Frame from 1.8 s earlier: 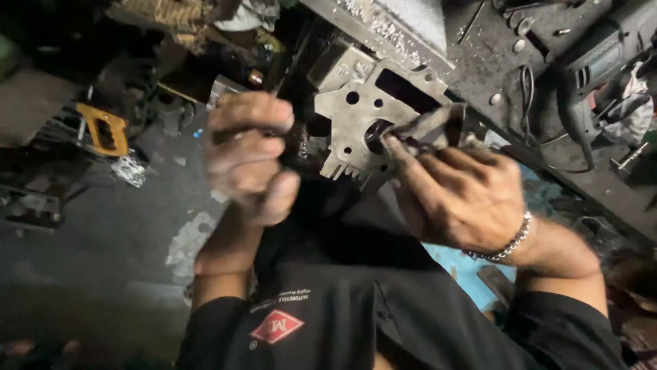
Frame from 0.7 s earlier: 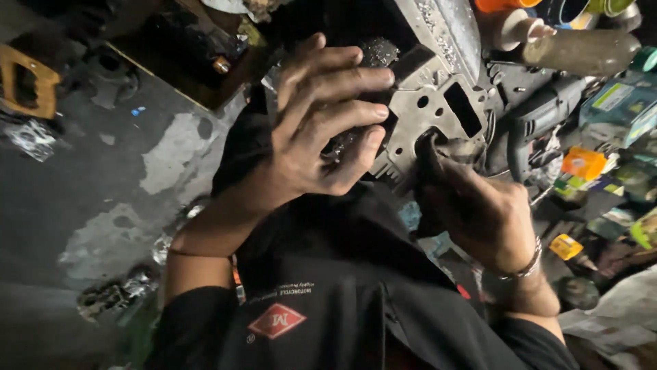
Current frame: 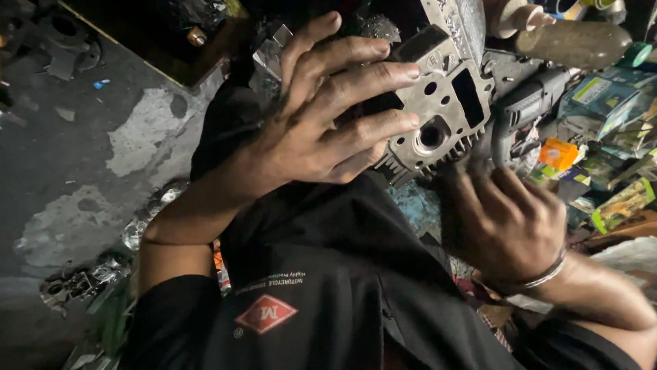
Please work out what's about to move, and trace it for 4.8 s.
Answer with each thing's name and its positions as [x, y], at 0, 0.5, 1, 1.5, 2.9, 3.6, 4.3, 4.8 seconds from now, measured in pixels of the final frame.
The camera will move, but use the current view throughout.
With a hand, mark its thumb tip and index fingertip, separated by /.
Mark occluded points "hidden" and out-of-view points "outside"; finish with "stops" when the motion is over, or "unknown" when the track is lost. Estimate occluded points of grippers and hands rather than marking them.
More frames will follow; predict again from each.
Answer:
dirty grey striped rag: [470, 175] [471, 148] [480, 159] [458, 158] [465, 149] [493, 158] [528, 147] [516, 164]
left hand: [377, 129]/[408, 118] [386, 128]/[415, 120] [388, 135]/[409, 129] [387, 145]/[403, 135] [381, 153]/[391, 148] [386, 155]/[388, 147] [297, 101]/[291, 73] [312, 103]/[308, 66]
right hand: [457, 188]/[458, 158] [462, 178]/[471, 142] [465, 196]/[464, 163] [456, 167]/[425, 126] [472, 190]/[463, 167] [477, 176]/[458, 153] [513, 174]/[521, 155] [516, 196]/[503, 157]

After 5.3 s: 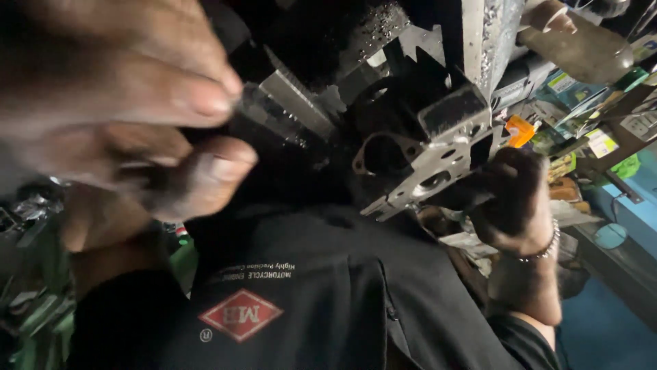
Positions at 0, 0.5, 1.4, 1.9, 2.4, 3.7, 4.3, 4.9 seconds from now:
dirty grey striped rag: [488, 187] [470, 222] [548, 241] [571, 294] [507, 352] [409, 197] [491, 297] [522, 236]
left hand: [304, 159]/[303, 110] [406, 234]/[399, 198] [373, 313]/[355, 306] [367, 342]/outside outside/[472, 368] [347, 222]/[344, 196] [354, 285]/[378, 254] [462, 167]/[520, 111]
right hand: [474, 205]/[503, 160] [446, 237]/[480, 187] [518, 256]/[551, 212] [522, 290]/[574, 271] [479, 368]/[493, 360] [452, 245]/[456, 201] [473, 315]/[478, 284] [502, 240]/[496, 226]

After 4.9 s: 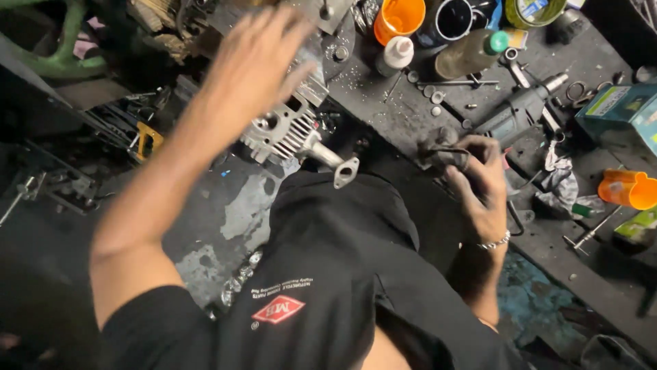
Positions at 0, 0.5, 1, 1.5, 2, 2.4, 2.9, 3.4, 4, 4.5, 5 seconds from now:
dirty grey striped rag: [447, 154] [433, 166] [445, 105] [447, 111] [516, 110] stops
small metal engine valve: hidden hidden [438, 117] [443, 144] [392, 146] [368, 147] [319, 93] [318, 89] [316, 84] [338, 83] [329, 82]
left hand: [312, 71]/[306, 33] [308, 11]/outside [424, 152]/[450, 137] [422, 185]/[442, 180] [380, 180]/[390, 178] [351, 195]/[341, 201] [282, 172]/[278, 170] [309, 162]/[315, 154] [330, 139]/[330, 123] [337, 132]/[335, 119] [333, 132]/[328, 121]
right hand: [447, 172]/[442, 161] [455, 162]/[465, 138] [435, 133]/[425, 107] [450, 140]/[462, 124] [467, 146]/[459, 124] [376, 124]/[383, 115] [324, 83]/[337, 75] [328, 85]/[333, 78] [352, 84]/[323, 82] [352, 98]/[331, 92] [353, 97]/[317, 84]

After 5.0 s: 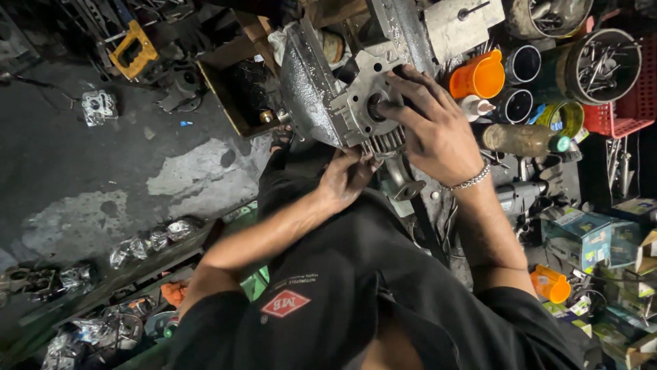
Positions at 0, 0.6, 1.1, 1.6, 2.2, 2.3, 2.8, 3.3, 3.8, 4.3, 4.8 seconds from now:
small metal engine valve: [378, 108] [383, 103] [383, 104] [380, 103] [381, 106] [378, 106] [383, 106] [384, 107] [395, 112] [399, 113] [406, 114]
left hand: [360, 153]/[357, 142] [366, 151]/[362, 143] [366, 152]/[367, 141] [366, 152]/[372, 135] [363, 150]/[367, 139] [362, 150]/[366, 138] [366, 151]/[368, 140] [365, 153]/[370, 142] [372, 156]/[376, 144] [382, 158]/[388, 142] [387, 172]/[393, 169]
right hand: [412, 129]/[384, 111] [420, 137]/[386, 106] [421, 141]/[388, 108] [409, 147]/[386, 106] [378, 135]/[379, 109] [378, 135]/[380, 112] [385, 133]/[390, 113] [388, 136]/[388, 109] [396, 131]/[396, 111] [402, 137]/[395, 116] [398, 125]/[393, 106]

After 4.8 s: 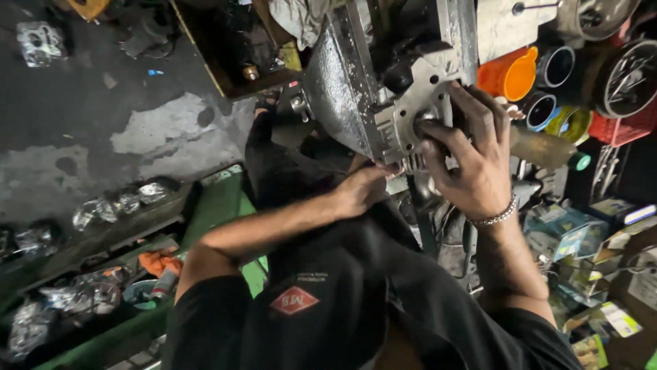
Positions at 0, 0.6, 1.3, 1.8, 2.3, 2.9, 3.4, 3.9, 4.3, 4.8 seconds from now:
small metal engine valve: [424, 125] hidden hidden [459, 188] [483, 193] [382, 189] [315, 182] [407, 151] [581, 176] [612, 157]
left hand: [388, 173]/[393, 171] [383, 196]/[398, 183] [270, 167]/[265, 157] [427, 190]/[443, 160] [461, 199]/[478, 195] [390, 200]/[389, 198] [310, 194]/[330, 192] [401, 152]/[403, 158] [576, 180]/[581, 172] [602, 157]/[612, 158]
right hand: [431, 150]/[430, 131] [428, 163]/[435, 140] [542, 168]/[558, 156] [461, 203]/[497, 197] [454, 212]/[447, 181] [605, 30]/[602, 10] [584, 36]/[569, 19] outside [601, 163]/[581, 118] [576, 193]/[564, 122]

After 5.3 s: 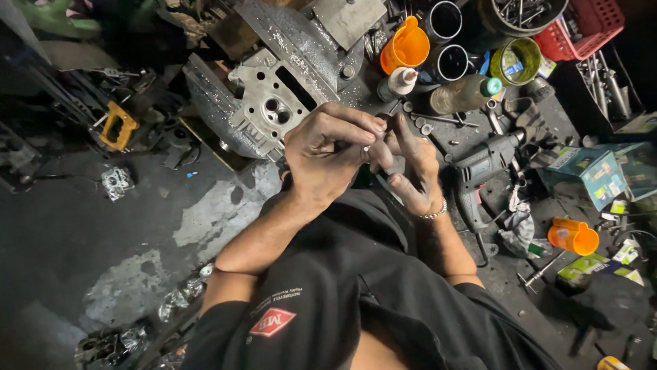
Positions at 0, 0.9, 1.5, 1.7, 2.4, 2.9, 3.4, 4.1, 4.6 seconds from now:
small metal engine valve: [375, 136] [311, 143] [279, 164] [282, 163] [362, 172] [333, 177] [344, 187] [322, 131] [304, 125]
left hand: [372, 135]/[361, 136] [299, 135]/[298, 140] [261, 162]/[250, 165] [263, 161]/[255, 164] [343, 187]/[333, 180] [326, 208]/[323, 205] [327, 230]/[338, 236] [289, 196]/[274, 190] [290, 184]/[274, 178]
right hand: [390, 180]/[399, 110] [526, 64]/[562, 20] [468, 39]/[458, 28] [484, 33]/[491, 11] [445, 186]/[401, 144] [375, 227]/[368, 206] [346, 207]/[351, 183] [331, 133]/[326, 120] [342, 133]/[304, 116]

